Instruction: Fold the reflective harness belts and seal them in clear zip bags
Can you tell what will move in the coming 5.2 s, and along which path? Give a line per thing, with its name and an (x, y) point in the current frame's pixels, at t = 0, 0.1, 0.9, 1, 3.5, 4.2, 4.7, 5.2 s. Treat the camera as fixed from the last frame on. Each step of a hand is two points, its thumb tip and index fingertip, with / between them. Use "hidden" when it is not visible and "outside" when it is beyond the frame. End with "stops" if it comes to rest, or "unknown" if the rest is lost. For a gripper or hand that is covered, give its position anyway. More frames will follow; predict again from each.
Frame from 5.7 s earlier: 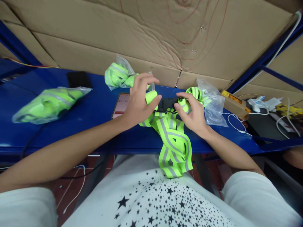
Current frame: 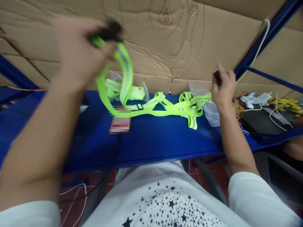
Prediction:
neon reflective harness belt with black buckle: (154, 106) (159, 107) (166, 108) (166, 108) (155, 76) (159, 76) (163, 92) (174, 98)
left hand: (114, 45)/(117, 29) (150, 78)/(158, 71) (161, 97)/(172, 92) (162, 98)/(171, 94) (155, 33)/(161, 40) (171, 73)/(170, 48) unknown
right hand: (214, 80)/(217, 66) (191, 92)/(191, 73) (179, 106)/(173, 88) (178, 107)/(172, 88) (181, 66)/(157, 41) (162, 56)/(164, 55) (168, 80)/(160, 68) (184, 75)/(173, 51)

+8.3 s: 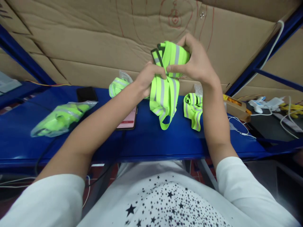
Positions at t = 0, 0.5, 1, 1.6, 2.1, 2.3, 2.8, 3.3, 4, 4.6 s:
neon reflective harness belt with black buckle: (167, 79) (166, 79) (164, 86) (166, 81) (160, 80) (158, 79) (163, 81) (164, 77) (165, 75) (157, 66)
left hand: (168, 79)/(174, 64) (173, 60)/(179, 59) (165, 77)/(168, 63) (166, 72)/(172, 66) (160, 45)/(174, 55) (167, 70)/(169, 70) (169, 86)/(173, 78) (169, 84)/(175, 79) (175, 91)/(175, 86) (164, 64)/(166, 60)
right hand: (165, 71)/(179, 56) (169, 60)/(176, 50) (173, 74)/(171, 61) (171, 69)/(166, 50) (166, 70)/(159, 56) (168, 70)/(164, 61) (171, 88)/(162, 65) (167, 83)/(163, 62) (167, 80)/(157, 59) (169, 75)/(155, 59)

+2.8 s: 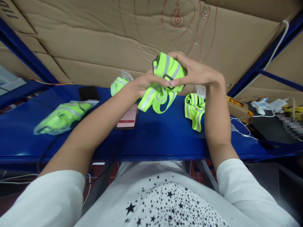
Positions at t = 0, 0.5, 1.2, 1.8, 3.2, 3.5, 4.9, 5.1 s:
neon reflective harness belt with black buckle: (164, 80) (165, 77) (166, 75) (159, 65) (163, 63) (163, 64) (150, 101) (156, 104)
clear zip bag: (225, 116) (225, 116) (225, 116) (225, 116) (225, 116) (225, 116) (219, 94) (188, 87)
left hand: (170, 86)/(174, 78) (171, 84)/(176, 79) (176, 90)/(176, 86) (165, 64)/(167, 60) (167, 59)/(172, 51) (168, 56)/(170, 54) (159, 102)/(157, 95) (163, 108)/(160, 97)
right hand: (172, 88)/(163, 64) (168, 82)/(165, 61) (168, 79)/(159, 59) (170, 74)/(157, 58) unknown

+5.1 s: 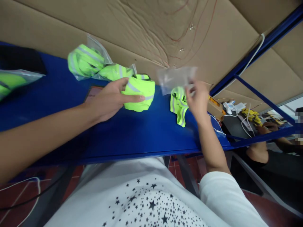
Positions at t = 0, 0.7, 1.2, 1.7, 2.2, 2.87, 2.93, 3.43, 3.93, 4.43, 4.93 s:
neon reflective harness belt with black buckle: (139, 94) (147, 111) (146, 110) (144, 104) (144, 106) (168, 100) (166, 103) (163, 106) (155, 108) (156, 116) (154, 118)
clear zip bag: (177, 79) (154, 92) (151, 95) (152, 84) (145, 94) (147, 102) (145, 105) (147, 110) (143, 111) (149, 119) (147, 120)
left hand: (149, 99)/(145, 86) (154, 117)/(153, 106) (154, 116)/(154, 102) (151, 104)/(144, 97) (151, 97)/(148, 99) (153, 117)/(149, 84) (153, 119)/(151, 86) (156, 119)/(147, 108) (153, 111)/(149, 97) (158, 123)/(154, 107) (158, 117)/(154, 108)
right hand: (188, 90)/(187, 82) (159, 103)/(156, 103) (164, 99)/(160, 98) (159, 108)/(152, 106) (146, 124)/(140, 107) (168, 108)/(172, 91) (169, 110)/(172, 90) (163, 112)/(165, 98) (158, 114)/(159, 95) (163, 122)/(158, 110) (162, 123)/(151, 111)

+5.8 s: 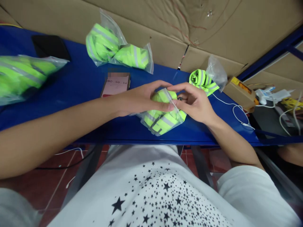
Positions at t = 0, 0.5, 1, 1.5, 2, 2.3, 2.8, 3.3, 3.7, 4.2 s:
neon reflective harness belt with black buckle: (164, 112) (167, 123) (162, 127) (159, 107) (166, 122) (169, 123) (168, 119) (170, 118) (171, 116) (165, 113)
clear zip bag: (160, 115) (164, 124) (161, 124) (158, 104) (165, 118) (167, 118) (167, 115) (167, 116) (170, 113) (164, 109)
left hand: (177, 108)/(178, 91) (183, 112)/(187, 85) (186, 117)/(191, 91) (172, 79)/(170, 70) (177, 83)/(174, 79) (173, 95)/(172, 80) (167, 90)/(165, 74) (169, 81)/(171, 85) (167, 83)/(169, 83) (162, 81)/(163, 79)
right hand: (174, 103)/(169, 90) (179, 120)/(169, 96) (172, 131)/(176, 120) (177, 112)/(169, 90) (179, 99)/(170, 97) (180, 101)/(172, 89) (179, 90)/(179, 88) (178, 96)/(179, 93) (184, 91)/(182, 93) (184, 90)/(184, 92)

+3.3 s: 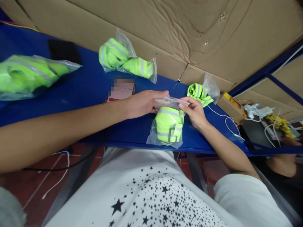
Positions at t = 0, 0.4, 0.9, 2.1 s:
neon reflective harness belt with black buckle: (169, 125) (170, 123) (164, 120) (167, 127)
clear zip bag: (167, 122) (170, 120) (164, 116) (164, 125)
left hand: (172, 92)/(172, 96) (170, 94)/(170, 94) (165, 91)/(166, 90) (173, 106)/(173, 106)
right hand: (178, 105)/(178, 103) (183, 101)/(181, 103) (183, 101)/(183, 103) (177, 111)/(179, 110)

